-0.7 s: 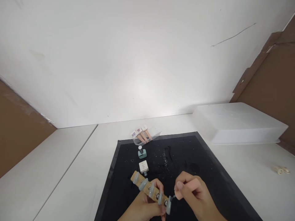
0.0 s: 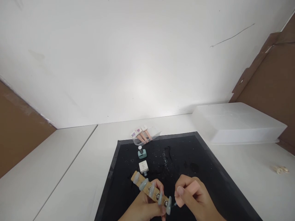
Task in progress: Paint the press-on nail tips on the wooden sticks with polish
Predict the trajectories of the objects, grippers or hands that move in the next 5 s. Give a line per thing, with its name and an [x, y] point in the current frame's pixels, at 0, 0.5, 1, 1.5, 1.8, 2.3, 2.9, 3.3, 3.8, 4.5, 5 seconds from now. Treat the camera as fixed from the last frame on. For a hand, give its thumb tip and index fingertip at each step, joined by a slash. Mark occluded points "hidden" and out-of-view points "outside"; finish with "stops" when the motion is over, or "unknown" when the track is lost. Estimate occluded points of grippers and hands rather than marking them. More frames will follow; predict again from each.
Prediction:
pink-handled nail polish brush: [188, 192] [188, 186] [188, 187] [188, 187] [187, 187] [188, 186] [187, 191] [186, 189] [188, 186] [187, 187] [189, 181]
right hand: [175, 186]/[182, 216] [177, 176]/[180, 202] [176, 177]/[180, 206] [176, 177]/[180, 205] [175, 179]/[179, 206] [177, 177]/[181, 205] [174, 182]/[177, 208] [174, 181]/[177, 205] [176, 179]/[178, 203] [176, 179]/[179, 205] [179, 175]/[178, 194]

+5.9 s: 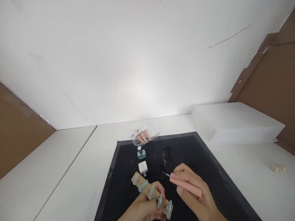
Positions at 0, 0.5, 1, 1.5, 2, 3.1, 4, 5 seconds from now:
pink-handled nail polish brush: [184, 184] [186, 185] [190, 199] [187, 203] [185, 200] [184, 201] stops
right hand: [177, 185]/[170, 182] [179, 187]/[172, 182] [183, 195]/[176, 208] [175, 196]/[175, 212] [174, 191]/[174, 207] [173, 192]/[173, 207] [171, 194]/[172, 209] [172, 196]/[174, 212]

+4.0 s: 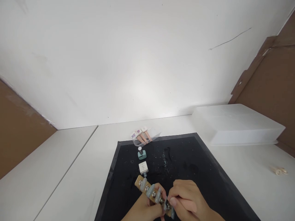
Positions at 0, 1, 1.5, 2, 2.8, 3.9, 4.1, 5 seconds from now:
pink-handled nail polish brush: [183, 204] [183, 203] [182, 203] [184, 210] [182, 211] [178, 212] [179, 214] [179, 215]
right hand: [171, 195]/[172, 210] [171, 197]/[173, 213] [174, 192]/[171, 204] [174, 200]/[171, 214] [175, 197]/[172, 211] [173, 199]/[171, 209] [174, 203]/[171, 210] [177, 207]/[173, 212]

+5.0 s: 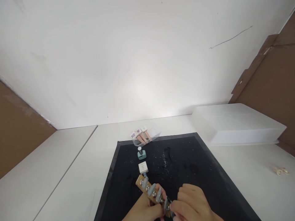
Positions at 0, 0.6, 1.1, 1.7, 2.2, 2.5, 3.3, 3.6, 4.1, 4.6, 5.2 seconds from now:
wooden holder with press-on nail tips: [154, 196] [155, 197] [154, 198] [153, 198] [155, 201] [154, 199] [154, 199] [154, 199] [155, 200] [155, 203] [155, 203]
pink-handled nail polish brush: [179, 217] [181, 215] [179, 214] [182, 218] [184, 220] [190, 210] [188, 197] [185, 214] [187, 191] [182, 199] [182, 204]
right hand: [177, 210]/[173, 214] [176, 207]/[173, 213] [173, 204]/[171, 213] [179, 220]/outside [178, 213]/outside [179, 198]/[174, 211] [177, 188]/[175, 204] [171, 208]/outside [176, 184]/[179, 203] [168, 192]/[174, 212] [168, 197]/[175, 218]

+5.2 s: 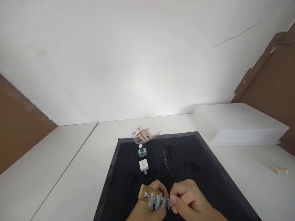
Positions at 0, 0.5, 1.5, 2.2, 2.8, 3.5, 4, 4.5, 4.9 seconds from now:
pink-handled nail polish brush: [184, 200] [186, 186] [187, 190] [186, 201] [185, 198] [186, 199] [184, 199] [184, 192] [187, 190]
left hand: [168, 206]/[166, 202] [167, 211]/[167, 201] [165, 219]/[166, 205] [174, 212]/[168, 204] outside/[180, 216] outside/[168, 208] outside/[179, 211] outside/[177, 217] outside/[167, 213]
right hand: [170, 193]/[177, 214] [174, 178]/[180, 199] [175, 181]/[178, 199] [174, 197]/[173, 207] [174, 191]/[171, 201] [175, 192]/[173, 203] [172, 193]/[170, 204] [174, 187]/[173, 198] [177, 181]/[175, 193]

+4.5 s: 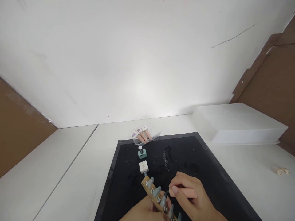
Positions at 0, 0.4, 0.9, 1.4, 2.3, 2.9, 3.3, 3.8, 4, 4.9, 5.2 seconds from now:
wooden holder with press-on nail tips: [160, 200] [160, 201] [160, 197] [159, 196] [158, 198] [158, 195] [158, 194] [157, 196] [157, 194] [157, 194] [158, 197]
pink-handled nail polish brush: [183, 192] [185, 189] [183, 205] [183, 205] [183, 196] [182, 210] [179, 209] [182, 203] [179, 210] [180, 204] [182, 200]
left hand: outside/[176, 217] outside/[166, 213] outside/[170, 209] outside/[169, 208] outside/[167, 208] outside/[167, 207] [168, 218]/[167, 205] outside/[167, 206] [167, 220]/[166, 204] [166, 219]/[167, 205] [169, 213]/[167, 204]
right hand: [173, 186]/[172, 197] [176, 181]/[174, 192] [173, 203]/[168, 208] [175, 200]/[170, 208] [176, 188]/[172, 195] [173, 204]/[171, 213] [174, 197]/[167, 205] [176, 191]/[168, 197] [176, 201]/[170, 209] [174, 193]/[168, 201] [175, 190]/[169, 195]

